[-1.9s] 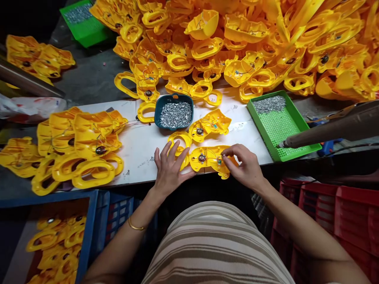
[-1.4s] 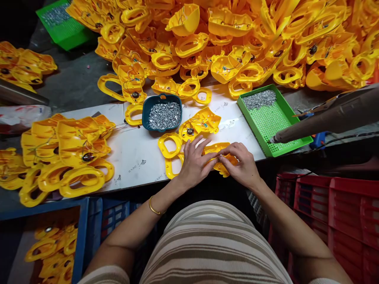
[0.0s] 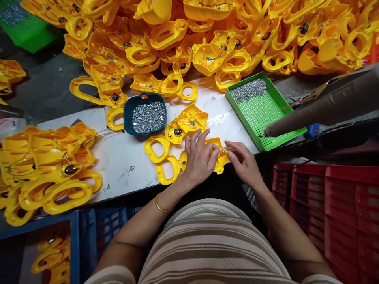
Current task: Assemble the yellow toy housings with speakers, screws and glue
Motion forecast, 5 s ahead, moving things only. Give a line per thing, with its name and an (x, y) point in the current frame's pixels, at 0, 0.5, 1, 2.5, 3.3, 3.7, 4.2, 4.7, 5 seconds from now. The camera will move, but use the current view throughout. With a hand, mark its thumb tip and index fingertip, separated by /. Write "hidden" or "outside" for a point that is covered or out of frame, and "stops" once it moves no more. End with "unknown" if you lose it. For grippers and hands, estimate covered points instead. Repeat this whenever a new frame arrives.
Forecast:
yellow toy housing with loop handle: (192, 160) (191, 162) (189, 175) (185, 165) stops
left hand: (216, 150)/(216, 152) (220, 152)/(218, 153) (215, 164)/(215, 165) (188, 151)/(185, 144) (188, 119)/(190, 114) (202, 118)/(202, 119) (200, 118)/(198, 120) (203, 119)/(202, 122) (202, 120)/(202, 122)
right hand: (227, 153)/(223, 142) (224, 158)/(220, 147) (217, 160)/(211, 157) (180, 112)/(170, 111) (207, 113)/(205, 114) (205, 115)/(203, 118) (211, 121)/(205, 111) (207, 124)/(201, 118) (199, 115)/(203, 125)

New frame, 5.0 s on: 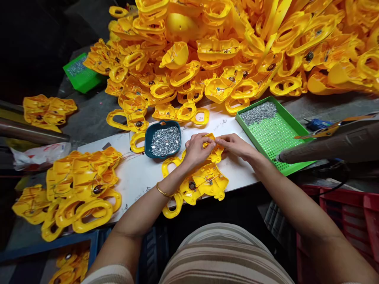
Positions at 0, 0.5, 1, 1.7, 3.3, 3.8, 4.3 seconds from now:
yellow toy housing with loop handle: (196, 185) (196, 185) (196, 185) (196, 199) hidden outside outside
yellow toy housing with loop handle: (197, 153) (196, 151) (196, 163) (199, 191) hidden outside outside
left hand: (214, 143)/(214, 145) (213, 140)/(213, 140) (228, 150)/(225, 124) (199, 197)/(196, 163) (261, 273)/(262, 243) (276, 246)/(265, 223) (273, 239)/(258, 214)
right hand: (212, 141)/(216, 148) (211, 136)/(209, 138) (220, 145)/(213, 138) (214, 178)/(209, 168) unknown

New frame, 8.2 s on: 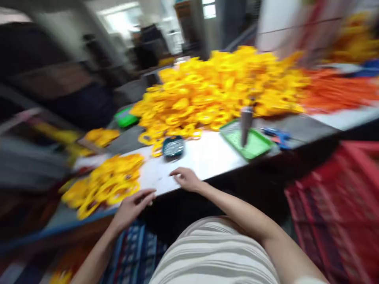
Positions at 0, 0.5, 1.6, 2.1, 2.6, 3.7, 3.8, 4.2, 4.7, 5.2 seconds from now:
yellow toy housing with loop handle: hidden hidden hidden (201, 145) (207, 145) (211, 152) (210, 151) (208, 148) stops
yellow toy housing with loop handle: hidden hidden hidden hidden (184, 172) (189, 151) stops
small round black speaker with wires: hidden hidden hidden (203, 146) (209, 147) (214, 155) (214, 155) (214, 152) (210, 151) (211, 155)
small round black speaker with wires: hidden hidden hidden hidden (183, 171) (188, 152) stops
left hand: (152, 198)/(154, 195) (109, 196)/(108, 195) unknown
right hand: (167, 178)/(168, 174) (138, 184)/(141, 184) unknown

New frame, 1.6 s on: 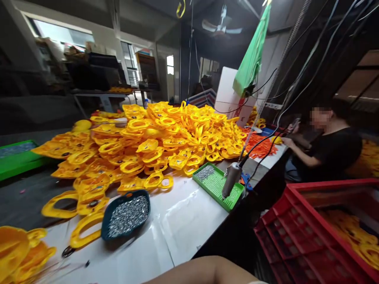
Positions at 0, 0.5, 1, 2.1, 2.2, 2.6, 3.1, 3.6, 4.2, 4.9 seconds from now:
yellow toy housing with loop handle: hidden (184, 201) (189, 198) (197, 210) (197, 210) (198, 207) (198, 207) (198, 207) (197, 209) (198, 210)
yellow toy housing with loop handle: hidden hidden (165, 260) (169, 216) stops
small round black speaker with wires: hidden (186, 201) (191, 200) (201, 214) (201, 213) (204, 211) (200, 212) (198, 216) stops
small round black speaker with wires: hidden hidden (163, 259) (169, 218) stops

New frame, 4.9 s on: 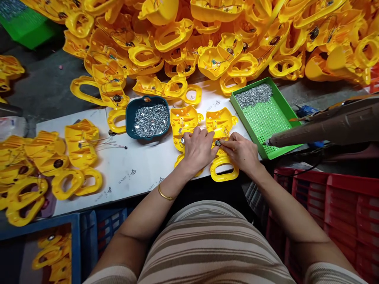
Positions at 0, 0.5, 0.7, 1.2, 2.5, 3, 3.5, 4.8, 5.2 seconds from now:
yellow toy housing with loop handle: (185, 140) (185, 140) (185, 140) (185, 140) (185, 140) (185, 140) (185, 140) (191, 153) (188, 152)
small round black speaker with wires: (184, 142) (184, 142) (184, 142) (184, 142) (184, 142) (184, 142) (184, 142) (186, 152) (190, 150)
left hand: (216, 147)/(214, 138) (217, 147)/(214, 137) (218, 145)/(215, 133) (224, 154)/(223, 149) (227, 172)/(218, 169) (220, 186)/(220, 171) (217, 179)/(216, 175) (179, 163)/(180, 155) (185, 160)/(180, 147)
right hand: (221, 146)/(220, 145) (245, 153)/(240, 149) (233, 156)/(232, 155) (239, 149)/(236, 156) (221, 170)/(223, 168) (223, 155)/(222, 155) (221, 157)/(221, 156) (184, 150)/(191, 157) (186, 139)/(193, 150)

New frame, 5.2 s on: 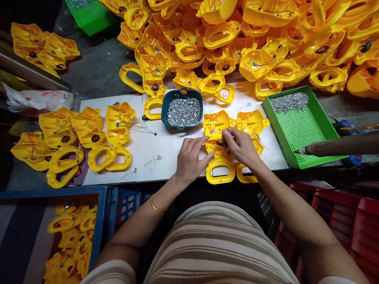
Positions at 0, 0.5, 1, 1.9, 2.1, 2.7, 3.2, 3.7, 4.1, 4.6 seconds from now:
small round black speaker with wires: (223, 143) (216, 146) (217, 146) (213, 146) (215, 145) (212, 151) (213, 150) stops
left hand: (214, 152)/(211, 139) (215, 148)/(214, 144) (214, 146)/(214, 146) (213, 154)/(206, 130) (213, 150)/(208, 128) (210, 155)/(207, 133) (212, 155)/(208, 133) (222, 163)/(221, 161) (217, 158)/(218, 159) (219, 172)/(206, 152)
right hand: (220, 132)/(224, 144) (223, 137)/(222, 134) (221, 149)/(219, 143) (216, 147)/(215, 144) (219, 148)/(217, 143) (236, 140)/(232, 135) (230, 161)/(231, 163) (216, 155)/(222, 160) (219, 159)/(220, 158) (220, 158)/(218, 157)

